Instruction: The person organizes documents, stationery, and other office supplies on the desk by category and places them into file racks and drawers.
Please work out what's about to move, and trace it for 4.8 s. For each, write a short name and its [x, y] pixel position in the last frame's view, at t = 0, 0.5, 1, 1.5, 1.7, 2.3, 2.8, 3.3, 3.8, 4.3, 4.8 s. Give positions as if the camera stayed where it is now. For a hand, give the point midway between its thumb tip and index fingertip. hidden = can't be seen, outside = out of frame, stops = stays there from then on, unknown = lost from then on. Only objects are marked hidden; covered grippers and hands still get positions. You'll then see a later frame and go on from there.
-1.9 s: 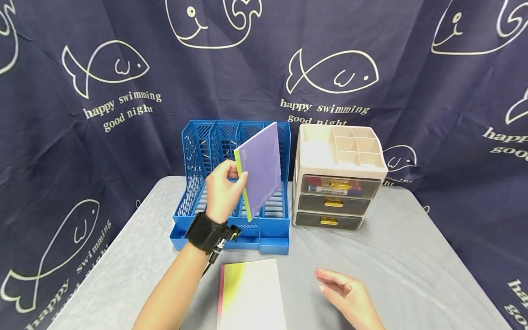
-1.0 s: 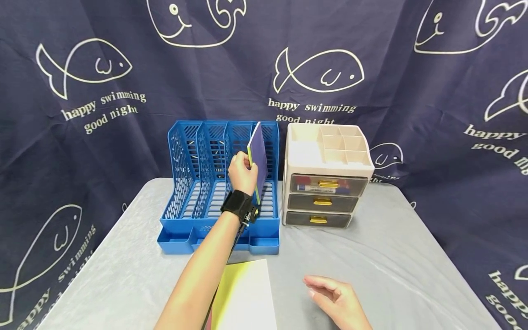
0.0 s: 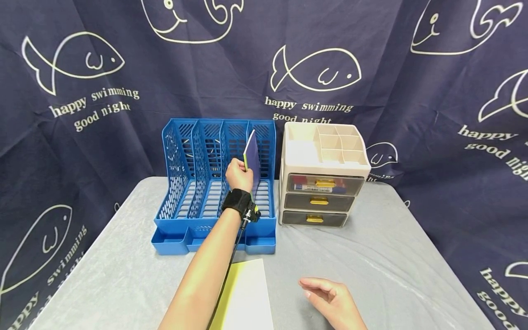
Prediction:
yellow notebook with pink spine: [245, 298] [245, 298] [245, 298] [245, 298] [245, 298] [245, 298] [245, 298] [245, 298] [245, 298] [245, 298] [235, 302]
left hand: [243, 168] [242, 171] [245, 172] [246, 172] [247, 173] [240, 169] [225, 176] [207, 213] [196, 253] [203, 286] [199, 291]

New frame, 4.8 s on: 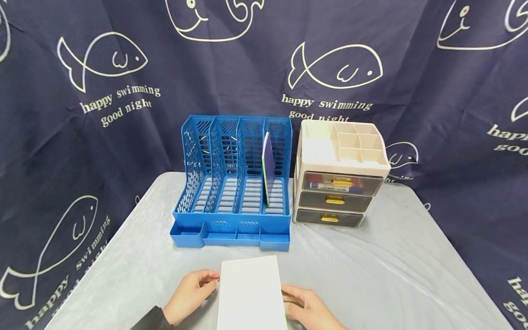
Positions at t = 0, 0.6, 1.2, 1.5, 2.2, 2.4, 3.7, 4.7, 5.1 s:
yellow notebook with pink spine: [252, 295] [253, 294] [251, 294] [252, 291] [260, 285] [266, 281] [297, 268] [271, 201] [262, 171]
left hand: [215, 283] [217, 280] [226, 280] [226, 277] [227, 267] [231, 261] [265, 258] [236, 197] [236, 171]
right hand: [277, 297] [278, 298] [279, 301] [281, 292] [290, 290] [296, 284] [323, 271] stops

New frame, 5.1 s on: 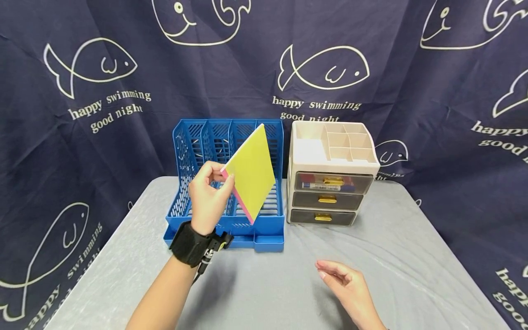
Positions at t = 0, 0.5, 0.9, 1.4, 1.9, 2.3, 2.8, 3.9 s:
yellow notebook with pink spine: [252, 172] [256, 159] [261, 160] [263, 163] [264, 167] stops
left hand: [227, 173] [238, 158] [247, 159] [249, 164] [250, 166] [249, 165] [253, 165] [240, 181]

